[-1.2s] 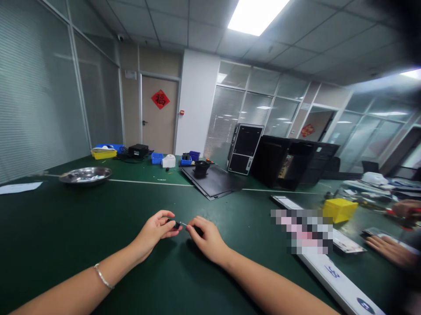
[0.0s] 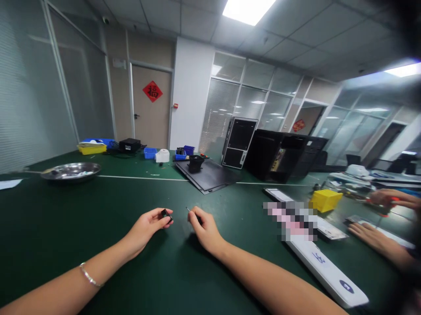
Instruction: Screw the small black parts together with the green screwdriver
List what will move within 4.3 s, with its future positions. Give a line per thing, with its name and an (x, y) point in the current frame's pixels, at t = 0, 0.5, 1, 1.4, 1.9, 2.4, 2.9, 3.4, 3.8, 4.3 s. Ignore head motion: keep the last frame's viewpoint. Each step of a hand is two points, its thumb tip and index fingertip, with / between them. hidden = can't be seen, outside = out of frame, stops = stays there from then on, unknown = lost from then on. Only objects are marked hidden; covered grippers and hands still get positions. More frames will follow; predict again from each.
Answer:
green-handled screwdriver: (196, 217) (195, 219) (194, 220) (179, 247) (182, 236) (190, 219) (188, 226) stops
small black part with green circuit board: (165, 214) (166, 215) (165, 215) (165, 216) (168, 215) (171, 217) (170, 221) (170, 224) (167, 224) (166, 224)
left hand: (173, 218)/(173, 213) (174, 218)/(173, 214) (173, 217)/(173, 214) (172, 217)/(172, 213) (171, 216)/(172, 208) (173, 218)/(174, 214) (174, 222)/(176, 218) (173, 225)/(176, 222) stops
right hand: (189, 213)/(190, 225) (188, 215)/(189, 227) (187, 217)/(189, 230) (174, 247)/(176, 255) (178, 236)/(177, 244) (183, 220)/(178, 221) (180, 224)/(178, 229) (179, 228)/(177, 232) stops

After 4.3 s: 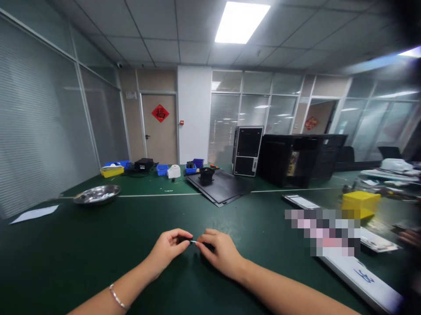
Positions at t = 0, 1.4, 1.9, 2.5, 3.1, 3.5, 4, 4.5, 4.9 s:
green-handled screwdriver: (205, 245) (214, 232) (206, 239) (207, 243) (212, 236) (207, 240) (207, 242) stops
left hand: (192, 242)/(193, 238) (190, 239)/(192, 237) (190, 237)/(188, 232) (193, 244)/(192, 237) (188, 236)/(183, 231) (191, 239)/(192, 230) (191, 242)/(196, 234) stops
right hand: (198, 243)/(197, 248) (204, 227)/(203, 238) (197, 237)/(196, 247) (199, 241)/(199, 249) (201, 233)/(198, 243) (199, 239)/(197, 245) (199, 240)/(197, 247) stops

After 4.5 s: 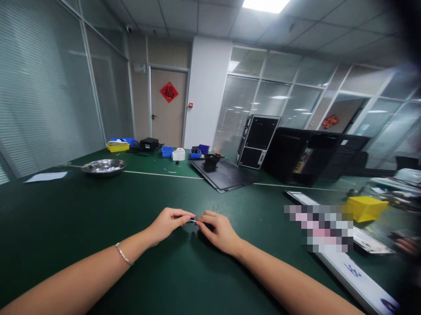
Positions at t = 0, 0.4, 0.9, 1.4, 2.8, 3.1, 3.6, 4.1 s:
green-handled screwdriver: (205, 225) (206, 223) (206, 228) (212, 218) (207, 224) (212, 214) (212, 218) (211, 219)
left hand: (192, 218)/(196, 218) (192, 221)/(197, 216) (190, 217)/(190, 214) (195, 221)/(195, 221) (193, 233)/(196, 219) (195, 221)/(196, 213) (196, 216)/(196, 223) (199, 220)/(197, 227)
right hand: (198, 223)/(194, 227) (198, 221)/(195, 227) (197, 224)/(204, 236) (203, 213)/(202, 226) (201, 228)/(199, 229) (202, 216)/(199, 218) (198, 221)/(201, 219) (198, 222)/(199, 220)

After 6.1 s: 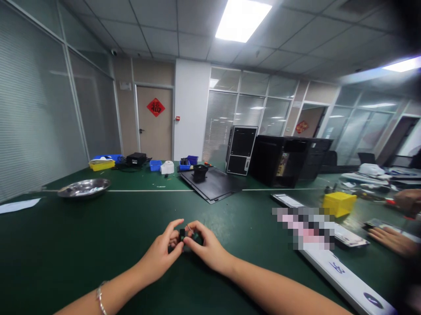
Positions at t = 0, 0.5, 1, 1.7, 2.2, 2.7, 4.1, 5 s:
small black part with green circuit board: (182, 234) (178, 227) (174, 231) (173, 231) (173, 233) (176, 232) (173, 228) (175, 231)
left hand: (184, 242)/(186, 223) (181, 233)/(182, 221) (179, 233)/(184, 224) (178, 234)/(184, 228) (179, 235)/(184, 229) (177, 229)/(183, 225) (179, 230)/(176, 223) (180, 232)/(178, 227)
right hand: (185, 239)/(185, 234) (188, 233)/(183, 224) (186, 239)/(177, 228) (188, 240)/(178, 231) (188, 241)/(178, 232) (188, 240)/(178, 229) (188, 239)/(183, 235) (187, 239)/(182, 235)

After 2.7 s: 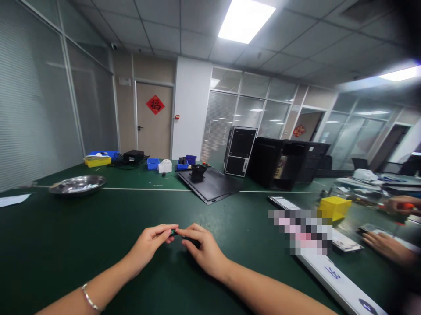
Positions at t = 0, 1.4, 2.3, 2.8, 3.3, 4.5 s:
right hand: (184, 242)/(174, 231) (184, 241)/(179, 236) stops

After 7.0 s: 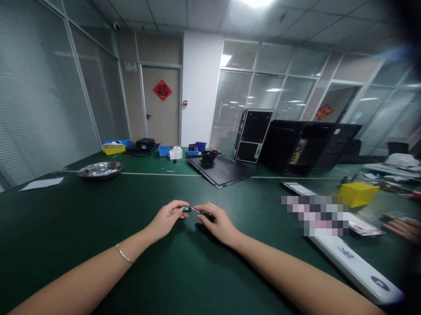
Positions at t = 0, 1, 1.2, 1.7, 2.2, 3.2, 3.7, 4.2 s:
small black part with green circuit board: (185, 209) (182, 215) (184, 223) (185, 222) (185, 214) (188, 215) stops
left hand: (186, 208)/(190, 206) (190, 219)/(193, 215) (192, 228)/(198, 224) (191, 226)/(197, 217) (188, 216)/(191, 209) (187, 221)/(196, 213) (197, 220)/(195, 211) (199, 221)/(197, 214)
right hand: (198, 215)/(192, 210) (200, 213)/(194, 208) (199, 213)/(194, 209) (200, 225)/(196, 217) (201, 221)/(198, 222) (199, 215)/(199, 213) stops

